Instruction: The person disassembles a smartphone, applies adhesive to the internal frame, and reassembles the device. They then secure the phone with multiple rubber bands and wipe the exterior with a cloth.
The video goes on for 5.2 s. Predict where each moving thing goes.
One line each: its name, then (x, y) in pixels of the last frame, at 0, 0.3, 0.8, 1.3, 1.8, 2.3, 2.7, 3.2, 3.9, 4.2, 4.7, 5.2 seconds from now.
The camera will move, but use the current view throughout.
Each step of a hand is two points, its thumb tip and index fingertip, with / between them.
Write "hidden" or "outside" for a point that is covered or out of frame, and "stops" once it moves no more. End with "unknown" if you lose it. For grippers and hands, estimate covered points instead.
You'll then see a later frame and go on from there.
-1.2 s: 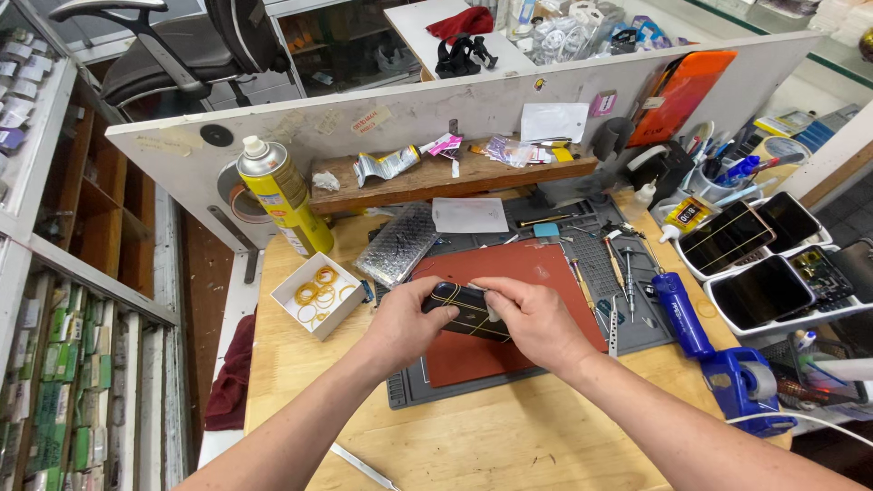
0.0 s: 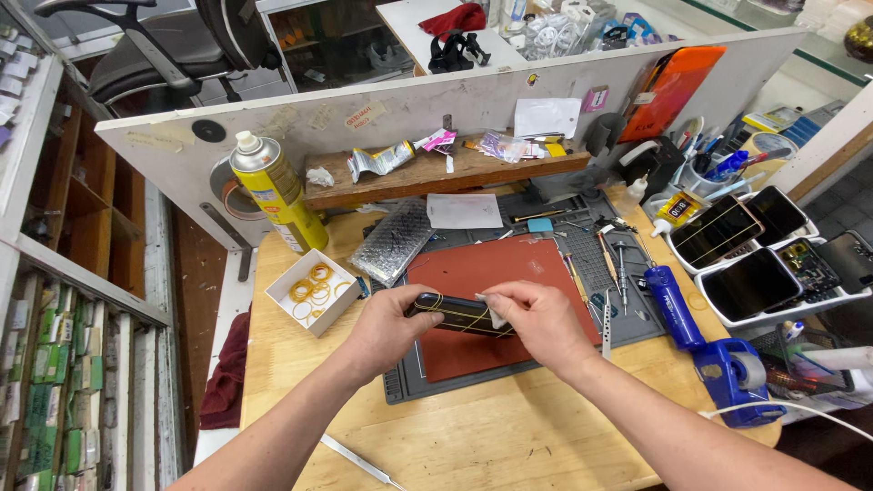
dark blue smartphone wrapped in rubber bands: (461, 314) (461, 313) (458, 312) (464, 313) (466, 320) (471, 310) (472, 305) (480, 300) (474, 302) (475, 297) (484, 273) (461, 294)
small white wiping cloth: (494, 312) (495, 310) (483, 301) (511, 294) (529, 287) (535, 291) (535, 286) (483, 264) (474, 270) (496, 261) (524, 238) (476, 281)
left hand: (439, 318)/(442, 310) (438, 316)/(440, 311) (435, 316)/(439, 310) (435, 316)/(439, 311) (432, 326)/(437, 318) (436, 315)/(441, 311) (439, 314)/(446, 307) (498, 273)/(496, 260) (496, 280)/(480, 248) (488, 275)/(484, 259) (457, 264)/(462, 257) (448, 301)/(451, 291)
right hand: (496, 296)/(489, 294) (500, 294)/(496, 293) (491, 286)/(489, 290) (516, 277)/(513, 282) (534, 275)/(524, 283) (540, 283)/(529, 287) (547, 274)/(530, 274) (484, 250)/(482, 253) (478, 243)/(474, 247) (493, 237)/(491, 236) (525, 220)/(517, 229) (471, 275)/(466, 272)

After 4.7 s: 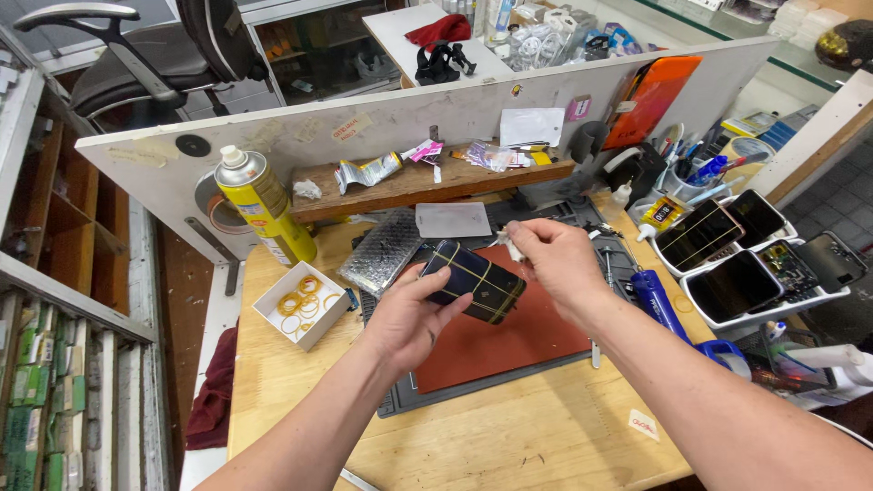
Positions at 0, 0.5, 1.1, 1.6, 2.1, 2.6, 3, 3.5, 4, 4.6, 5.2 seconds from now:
dark blue smartphone wrapped in rubber bands: (472, 281) (450, 303) (448, 311) (448, 314) (448, 320) (458, 332) (463, 326) (460, 324) (463, 304) (475, 301) (452, 296)
small white wiping cloth: (510, 245) (464, 290) (483, 293) (487, 299) (523, 258) (468, 262) (480, 245) (480, 253) (497, 264) (490, 282) (536, 288)
left hand: (445, 274)/(450, 266) (436, 310)/(440, 300) (432, 319)/(437, 307) (428, 326)/(434, 312) (420, 330)/(427, 316) (473, 298)/(469, 304) (482, 269)/(482, 276) (467, 269)/(470, 273) (443, 246)/(450, 250) (445, 239)/(447, 243) (423, 241)/(417, 244)
right hand: (510, 228)/(503, 237) (458, 284)/(454, 281) (482, 289)/(477, 288) (482, 289)/(477, 287) (530, 251)/(519, 257) (471, 253)/(465, 252) (480, 235)/(475, 239) (486, 237)/(480, 249) (496, 247)/(489, 263) (482, 285)/(488, 282) (532, 282)/(531, 270)

